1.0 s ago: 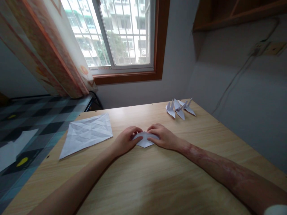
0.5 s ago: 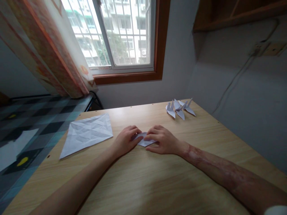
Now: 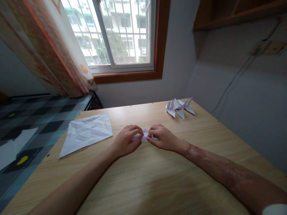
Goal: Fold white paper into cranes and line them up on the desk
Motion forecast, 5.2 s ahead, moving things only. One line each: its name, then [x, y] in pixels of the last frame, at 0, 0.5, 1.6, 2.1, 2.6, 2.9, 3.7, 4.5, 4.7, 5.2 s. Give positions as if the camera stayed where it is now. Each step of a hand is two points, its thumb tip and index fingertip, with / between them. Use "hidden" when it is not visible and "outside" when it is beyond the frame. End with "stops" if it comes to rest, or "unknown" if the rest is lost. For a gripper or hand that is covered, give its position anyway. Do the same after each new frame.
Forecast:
left hand: [141, 137]/[143, 138] [143, 140]/[146, 141] [144, 142]/[146, 142] [143, 140]/[146, 141] [144, 141]/[146, 142] [143, 136]/[145, 137] [144, 138]/[144, 137] [143, 138]/[144, 139] [142, 136]/[141, 131] [143, 131]/[142, 127]
right hand: [147, 139]/[149, 141] [148, 138]/[147, 132] [148, 141]/[146, 141] [148, 142]/[146, 141] [148, 140]/[147, 140] [148, 137]/[148, 139] [149, 138]/[149, 139] [148, 139]/[148, 140] [150, 136]/[147, 135] [147, 132]/[150, 132]

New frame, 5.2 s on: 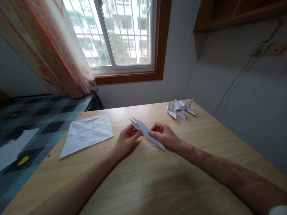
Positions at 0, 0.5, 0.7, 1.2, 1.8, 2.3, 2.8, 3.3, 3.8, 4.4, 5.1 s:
white paper crane: [146, 132] [148, 137] [149, 137] [150, 138] [146, 137] [145, 139] [141, 141] [146, 136] [149, 139] [147, 136] [144, 134]
left hand: [144, 132]/[142, 129] [145, 133]/[142, 132] [147, 134]/[144, 130] [148, 136]/[146, 135] [144, 130]/[141, 125] [144, 130]/[142, 131] [141, 128]/[140, 129] [144, 130]/[141, 125] [146, 133]/[140, 124] [144, 133]/[147, 130] [142, 129]/[142, 132]
right hand: [148, 133]/[151, 133] [148, 133]/[151, 134] [148, 133]/[153, 134] [146, 137]/[152, 134] [147, 134]/[149, 129] [147, 137]/[147, 128] [147, 150]/[142, 132] [146, 138]/[147, 138] [147, 136]/[151, 125] [145, 140]/[146, 130] [145, 138]/[151, 142]

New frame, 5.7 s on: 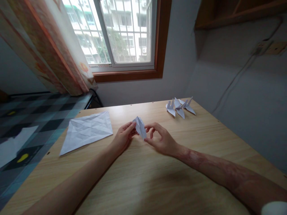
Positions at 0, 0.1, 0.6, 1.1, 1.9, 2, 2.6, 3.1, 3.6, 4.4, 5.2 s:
white paper crane: [140, 128] [140, 128] [142, 130] [141, 130] [142, 131] [143, 131] [145, 130] [147, 126] stops
left hand: [137, 123]/[139, 127] [137, 123]/[139, 126] [139, 125]/[141, 129] [144, 134]/[140, 133] [146, 137]/[139, 135] [147, 137]/[140, 135] [144, 129]/[144, 132] [143, 128]/[146, 130] [144, 129]/[144, 131] [144, 131]/[146, 132] [144, 131]/[144, 134]
right hand: [145, 139]/[145, 129] [145, 140]/[145, 131] [147, 133]/[147, 133] [150, 129]/[152, 129] [149, 129]/[151, 133] [150, 129]/[151, 133] [147, 131]/[149, 130] [153, 124]/[155, 122] [151, 126]/[153, 127] [144, 141]/[145, 141] [153, 127]/[155, 125]

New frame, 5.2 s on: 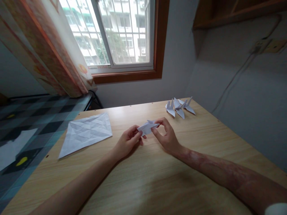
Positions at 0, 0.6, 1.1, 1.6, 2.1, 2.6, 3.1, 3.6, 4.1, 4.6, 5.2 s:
white paper crane: [147, 128] [146, 133] [147, 135] [142, 126] [145, 127] [145, 130] [146, 132] [148, 134] [147, 140] [142, 133] [145, 138]
left hand: [144, 132]/[144, 135] [142, 132]/[142, 137] [143, 132]/[143, 137] [139, 126]/[139, 129] [142, 130]/[141, 124] [145, 134]/[143, 124] [145, 134]/[143, 130] [146, 134]/[145, 136] [144, 132]/[144, 135] [138, 126]/[138, 131] [143, 130]/[143, 136]
right hand: [153, 128]/[154, 126] [151, 131]/[153, 132] [152, 133]/[150, 132] [150, 130]/[151, 131] [150, 130]/[149, 126] [150, 130]/[147, 126] [147, 134]/[148, 133] [149, 131]/[147, 132] [148, 135]/[145, 128] [147, 141]/[143, 129] [147, 139]/[144, 134]

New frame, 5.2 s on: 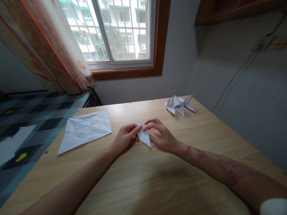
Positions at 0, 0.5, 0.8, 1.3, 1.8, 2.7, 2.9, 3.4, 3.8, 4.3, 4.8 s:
white paper crane: [144, 136] [147, 135] [145, 134] [143, 131] [142, 131] [143, 131] [143, 132] [144, 131] [144, 138] [149, 131] [149, 127]
left hand: [142, 127]/[142, 133] [143, 131]/[145, 139] [144, 129]/[144, 137] [140, 124]/[134, 112] [140, 124]/[139, 119] [139, 124]/[140, 119] [140, 126]/[141, 119] [140, 125]/[144, 121] [143, 129]/[148, 125] [146, 134]/[149, 132] [148, 135]/[143, 142]
right hand: [146, 136]/[143, 131] [144, 133]/[149, 131] [145, 135]/[147, 126] [148, 136]/[144, 126] [146, 140]/[143, 125] [146, 136]/[144, 124] [146, 137]/[143, 124] [146, 134]/[145, 123] [145, 136]/[141, 129] [146, 130]/[148, 134] [145, 131]/[149, 133]

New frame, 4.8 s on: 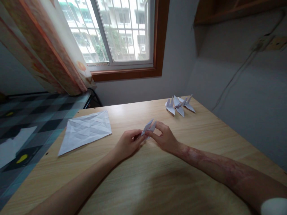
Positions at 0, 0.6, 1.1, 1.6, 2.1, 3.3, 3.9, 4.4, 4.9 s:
white paper crane: [149, 128] [145, 133] [144, 132] [144, 135] [143, 135] [144, 131] [144, 133] [144, 126] [148, 123]
left hand: [148, 135]/[144, 142] [144, 132]/[142, 140] [148, 134]/[147, 136] [147, 135]/[145, 141] [145, 133]/[143, 139] [144, 130]/[142, 136] [143, 129]/[145, 132] [141, 128]/[141, 128] [138, 128]/[139, 128]
right hand: [146, 132]/[149, 133] [144, 136]/[146, 133] [144, 139]/[145, 131] [154, 123]/[152, 122] [154, 124]/[155, 124] [155, 121]/[156, 122] [144, 135]/[144, 138] [152, 126]/[152, 128] [156, 123]/[158, 124]

